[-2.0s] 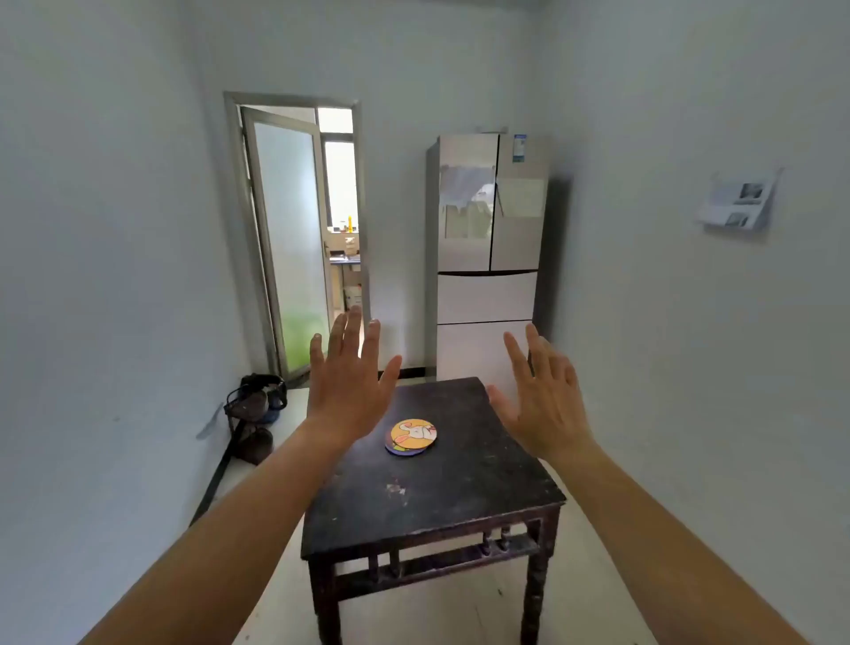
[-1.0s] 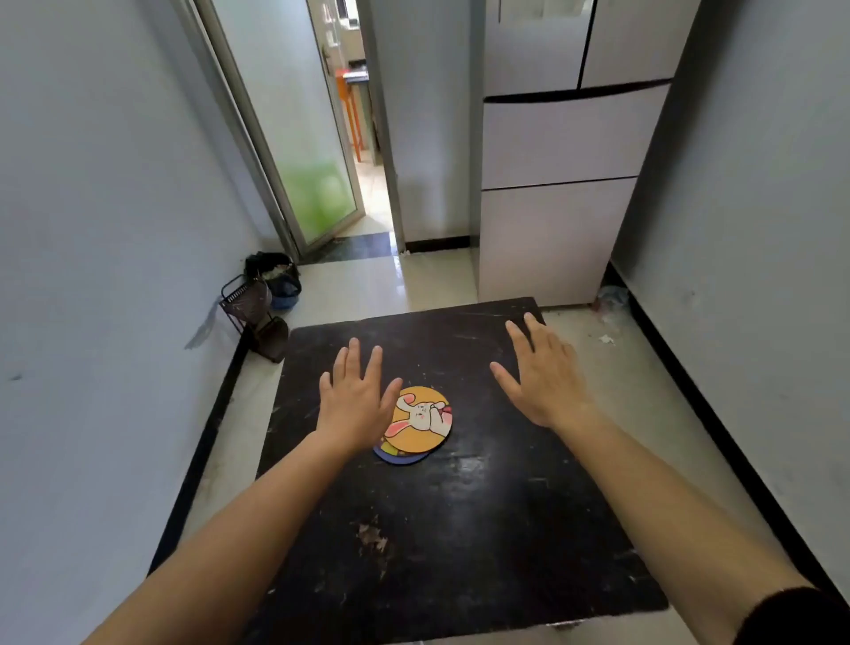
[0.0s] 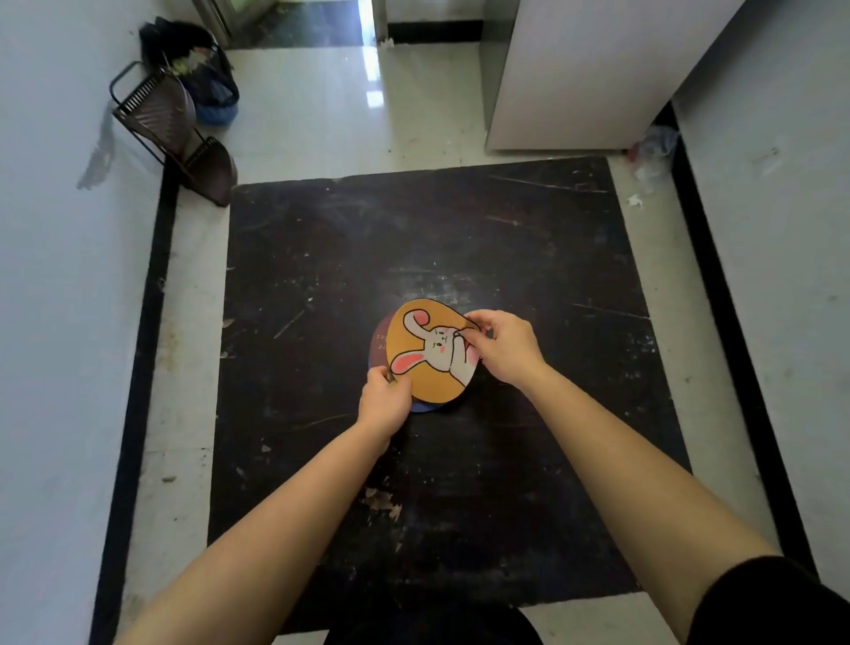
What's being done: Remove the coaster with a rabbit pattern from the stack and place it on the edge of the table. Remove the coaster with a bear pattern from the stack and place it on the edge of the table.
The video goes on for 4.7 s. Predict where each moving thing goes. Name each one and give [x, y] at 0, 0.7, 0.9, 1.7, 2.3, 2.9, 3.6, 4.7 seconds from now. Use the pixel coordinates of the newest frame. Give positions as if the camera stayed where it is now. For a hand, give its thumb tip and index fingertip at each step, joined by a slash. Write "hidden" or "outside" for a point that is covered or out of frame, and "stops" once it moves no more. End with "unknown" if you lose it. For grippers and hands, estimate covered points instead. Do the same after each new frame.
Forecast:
yellow rabbit coaster: [432, 350] [463, 509] [467, 532] [473, 537] stops
brown bear coaster with sun: [380, 346] [380, 346] [380, 346] [380, 346] [380, 346] [380, 346] [380, 346] [416, 364]
left hand: [405, 376]/[388, 371] [420, 515]/[417, 495] [421, 531]/[413, 517] [414, 448]/[396, 425] [456, 369]/[442, 353] [732, 366]/[679, 338] [652, 304]/[595, 305] [459, 372]/[443, 401]
right hand: [465, 327]/[461, 319] [517, 514]/[517, 500] [522, 543]/[521, 537] [545, 451]/[549, 429] [562, 388]/[566, 366] [832, 359]/[823, 323] [742, 233]/[715, 194] [426, 329]/[388, 315]

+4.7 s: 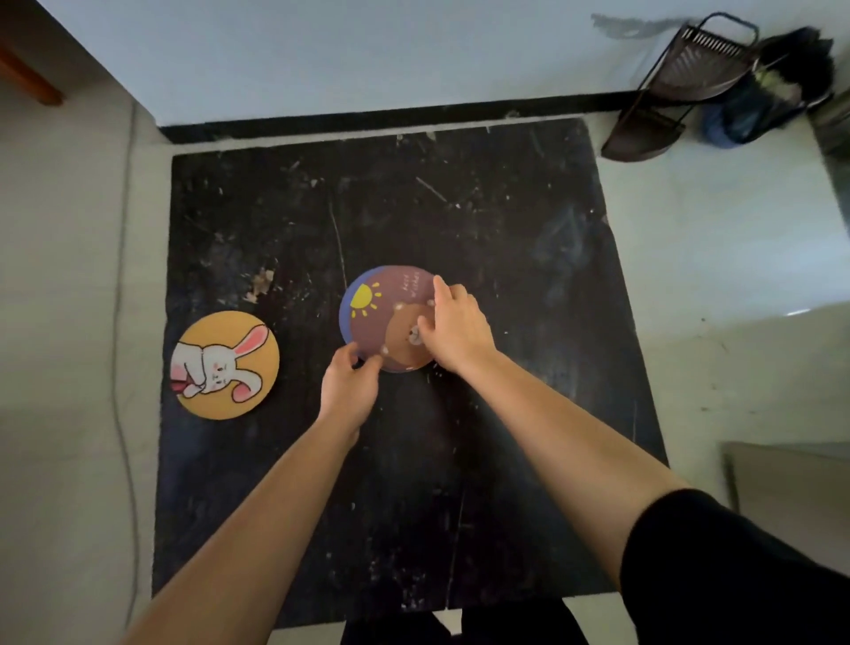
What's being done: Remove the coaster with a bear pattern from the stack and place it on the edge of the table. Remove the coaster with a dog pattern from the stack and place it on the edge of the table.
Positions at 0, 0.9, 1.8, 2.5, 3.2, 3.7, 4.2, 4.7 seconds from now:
brown bear coaster with sun: [397, 318] [414, 372] [409, 535] stops
left hand: [375, 353]/[352, 341] [366, 405]/[362, 378] [361, 544]/[352, 537] [333, 431]/[308, 371] outside outside outside [661, 137]/[566, 121]
right hand: [422, 317]/[439, 278] [461, 394]/[468, 364] [472, 534]/[468, 539] [510, 425]/[551, 372] unknown

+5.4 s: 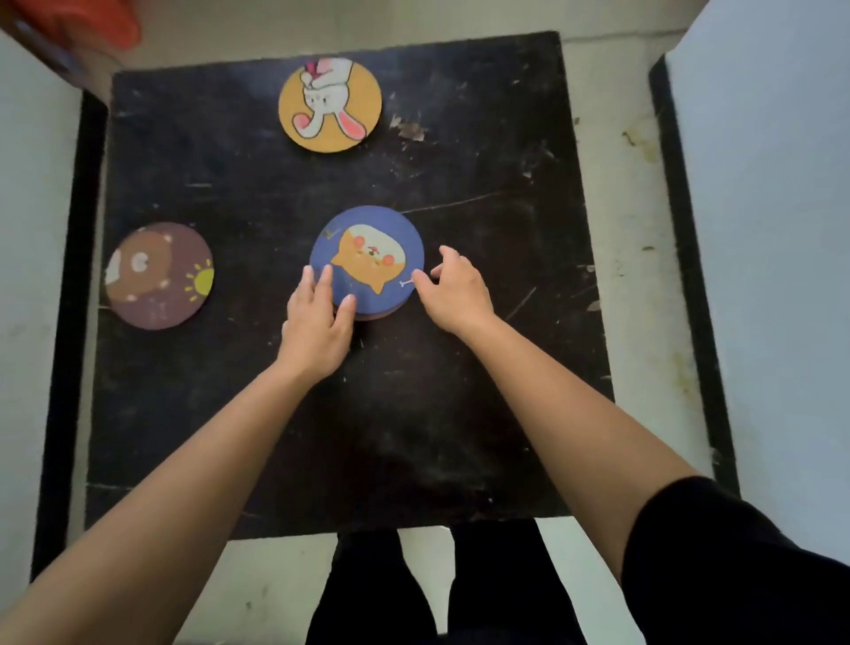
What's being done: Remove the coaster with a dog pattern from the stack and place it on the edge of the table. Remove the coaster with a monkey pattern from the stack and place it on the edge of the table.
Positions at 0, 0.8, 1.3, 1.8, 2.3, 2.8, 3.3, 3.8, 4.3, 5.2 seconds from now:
blue dog coaster: [367, 259] [342, 295] [343, 426] [357, 439] [360, 473] stops
left hand: [349, 294]/[322, 267] [304, 263]/[314, 265] [287, 422]/[291, 416] [314, 440]/[295, 409] [302, 476]/[300, 475] [299, 471]/[295, 466] [141, 338]/[55, 219] [410, 358]/[332, 223] [722, 327]/[627, 242] [348, 170]/[268, 202]
right hand: [416, 270]/[445, 246] [392, 271]/[399, 262] [391, 433]/[390, 392] [416, 443]/[435, 423] [411, 472]/[424, 436] [412, 469]/[414, 431] [413, 325]/[496, 217] [653, 326]/[822, 179] outside [403, 59]/outside

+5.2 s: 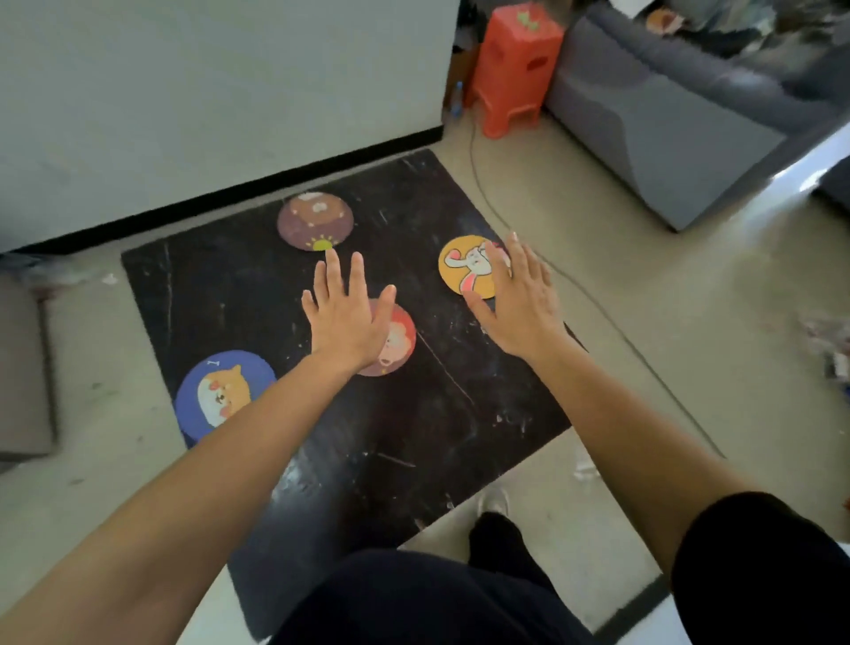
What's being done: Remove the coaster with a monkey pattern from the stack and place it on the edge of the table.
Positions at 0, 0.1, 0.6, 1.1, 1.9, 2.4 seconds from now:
mauve monkey coaster with balloon: [388, 338] [388, 338] [372, 335] [407, 355] [437, 460] [436, 452]
left hand: [388, 290]/[354, 259] [371, 291]/[334, 271] [360, 361]/[346, 381] [396, 380]/[386, 374] [401, 473]/[383, 466] [402, 460]/[385, 456]
right hand: [469, 290]/[494, 250] [443, 276]/[461, 238] [393, 314]/[385, 285] [417, 321]/[413, 320] [477, 443]/[476, 435] [477, 441]/[472, 423]

